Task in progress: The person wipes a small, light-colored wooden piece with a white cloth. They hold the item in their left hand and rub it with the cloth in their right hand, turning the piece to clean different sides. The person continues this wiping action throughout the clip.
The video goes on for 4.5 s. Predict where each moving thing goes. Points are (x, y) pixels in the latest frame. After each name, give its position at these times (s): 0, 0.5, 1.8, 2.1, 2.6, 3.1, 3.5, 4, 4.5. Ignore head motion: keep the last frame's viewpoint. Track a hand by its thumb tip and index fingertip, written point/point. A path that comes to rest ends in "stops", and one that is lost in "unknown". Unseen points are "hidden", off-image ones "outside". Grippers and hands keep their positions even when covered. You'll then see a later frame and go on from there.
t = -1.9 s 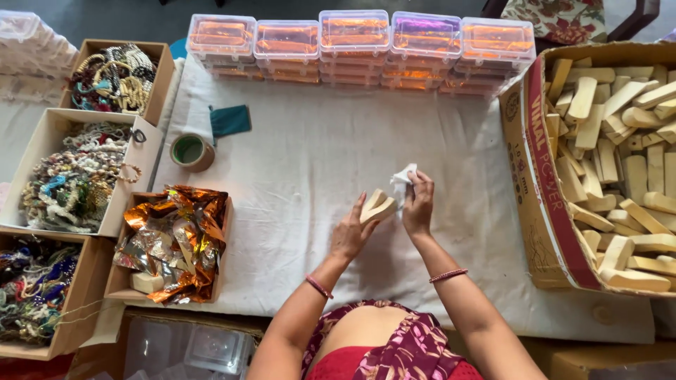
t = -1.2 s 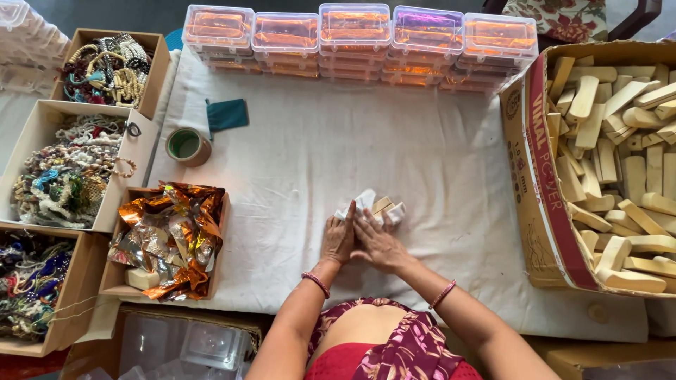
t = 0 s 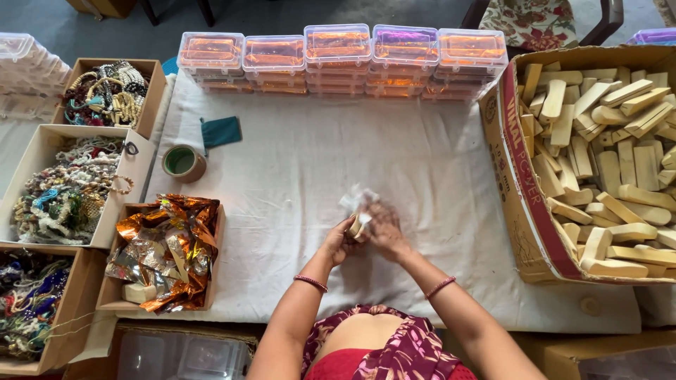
white cloth: (358, 202) (345, 213) (363, 214) (366, 216) (390, 209) (385, 214) (360, 214) (402, 189) (349, 209)
light wooden block: (356, 225) (363, 204) hidden hidden (359, 218) (367, 213) (368, 214) (369, 214) (369, 201)
light wooden block: (361, 229) (370, 209) hidden hidden (371, 228) (375, 214) (376, 216) (377, 218) (375, 206)
left hand: (353, 217)/(361, 222) (346, 218)/(362, 219) (362, 227)/(358, 222) (363, 231)/(356, 206) (358, 226)/(349, 218) (372, 234)/(361, 215) (364, 241)/(354, 203) (366, 235)/(356, 206) (343, 216)/(359, 221)
right hand: (360, 231)/(361, 206) (347, 240)/(345, 213) (378, 230)/(376, 211) (374, 236)/(371, 217) (391, 214)/(397, 209) (374, 222)/(387, 213) (369, 226)/(369, 213) (401, 204)/(401, 199) (350, 244)/(351, 216)

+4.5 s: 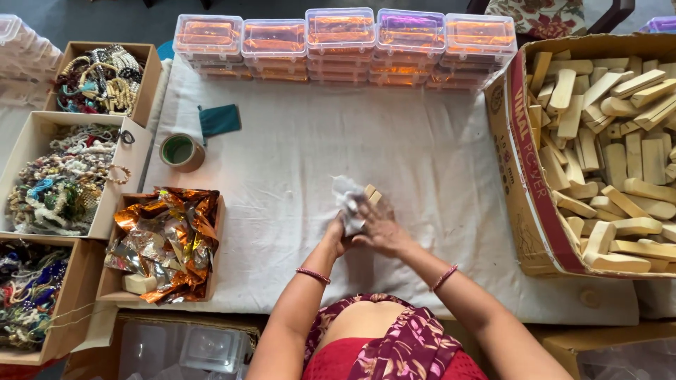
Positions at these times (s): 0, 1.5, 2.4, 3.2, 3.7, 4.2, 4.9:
white cloth: (350, 202) (351, 201) (362, 200) (361, 188) (404, 190) (377, 190) (363, 189)
light wooden block: (369, 193) (368, 196) hidden (384, 181) (373, 191) (367, 202) (359, 217)
light wooden block: (375, 198) (374, 200) hidden (393, 191) (378, 198) hidden hidden
left hand: (342, 208)/(358, 213) (347, 210)/(360, 217) (353, 225)/(344, 192) (354, 222)/(339, 193) (376, 217)/(359, 174) (367, 213)/(351, 179) (348, 207)/(357, 216)
right hand: (351, 237)/(352, 208) (352, 228)/(363, 204) (361, 224)/(364, 212) (356, 223)/(358, 199) (414, 200)/(416, 185) (363, 221)/(369, 195) (357, 211)/(362, 187)

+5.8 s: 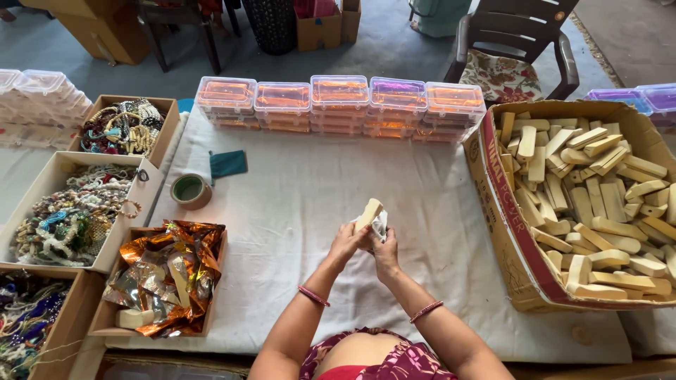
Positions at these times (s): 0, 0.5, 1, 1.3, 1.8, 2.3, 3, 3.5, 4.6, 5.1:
white cloth: (380, 225) (371, 207) (354, 226) (369, 200) (373, 199) (363, 235) (366, 226) (405, 213) (392, 213) (392, 219)
light wooden block: (368, 216) (358, 212) (347, 207) (374, 232) (361, 227) (336, 231) stops
light wooden block: hidden hidden hidden (371, 251) (371, 251) (359, 221) (364, 212) (364, 233) (369, 239) (370, 240)
left hand: (365, 226)/(359, 217) (349, 218)/(364, 218) (339, 203)/(346, 205) (370, 219)/(378, 217) (365, 224)/(366, 221) (354, 225)/(348, 214) (348, 219)/(360, 212) (359, 228)/(372, 223) (377, 239)/(380, 225) (371, 230)/(379, 229)
right hand: (370, 226)/(373, 223) (358, 234)/(362, 213) (350, 243)/(352, 226) (383, 199)/(379, 190) (379, 204)/(380, 200) (360, 244)/(363, 233) (370, 230)/(366, 226) (425, 195)/(414, 195) (398, 202)/(396, 209) (396, 210)/(396, 213)

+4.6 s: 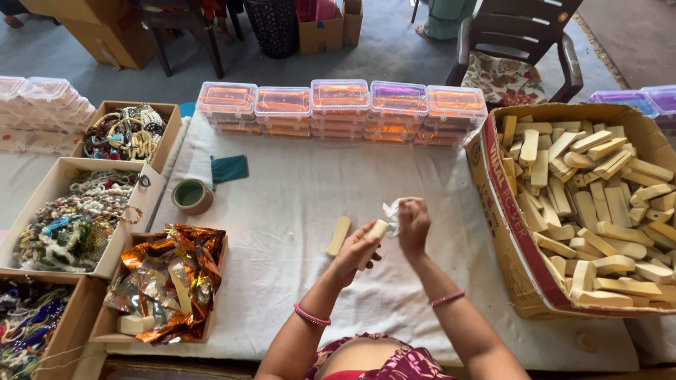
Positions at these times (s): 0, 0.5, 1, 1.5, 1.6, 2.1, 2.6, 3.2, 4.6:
white cloth: (393, 215) (394, 221) (397, 219) (394, 228) (374, 225) (383, 244) (388, 226) (384, 220) (376, 226)
light wooden block: (338, 235) (338, 235) (338, 235) (338, 235) (338, 235) (339, 226) (375, 233) (378, 252) (408, 228)
light wooden block: (371, 242) (372, 243) (378, 238) (382, 233) (377, 223) (373, 241) (371, 276) (371, 276) (375, 263)
left hand: (378, 241)/(382, 227) (372, 233)/(380, 231) (378, 236)/(383, 237) (390, 241)/(385, 237) (382, 230)/(378, 225) (343, 241)/(338, 221) (375, 231)/(377, 238) (376, 238)/(384, 233) (374, 244)/(382, 238)
right hand: (399, 204)/(397, 212) (397, 213)/(398, 216) (395, 216)/(393, 217) (394, 211)/(386, 221) (393, 215)/(378, 222) (381, 242)/(384, 229) (389, 210)/(389, 213) (392, 212)/(387, 213) (384, 213)/(382, 211)

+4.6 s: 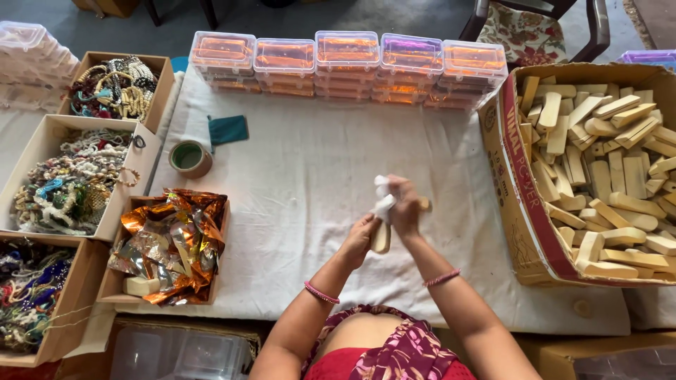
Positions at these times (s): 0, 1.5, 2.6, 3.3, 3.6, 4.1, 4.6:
white cloth: (383, 198) (396, 196) (384, 207) (392, 217) (368, 225) (425, 202) (425, 202)
light wooden block: (421, 204) (421, 204) (421, 204) (388, 206) (365, 212) (372, 216) (367, 244)
light wooden block: (380, 236) (384, 215) (368, 223) (362, 228) (355, 215) (362, 219) (368, 211)
left hand: (380, 217)/(388, 210) (382, 219)/(387, 217) (370, 212)/(377, 207) (356, 214)/(367, 217) (349, 205)/(360, 200) (354, 206)/(370, 206) (368, 214)/(361, 202)
right hand: (392, 186)/(389, 183) (392, 200)/(395, 191) (386, 218)/(384, 205) (395, 215)/(397, 208) (376, 220)/(373, 205) (389, 204)/(394, 190) (382, 243)/(382, 231)

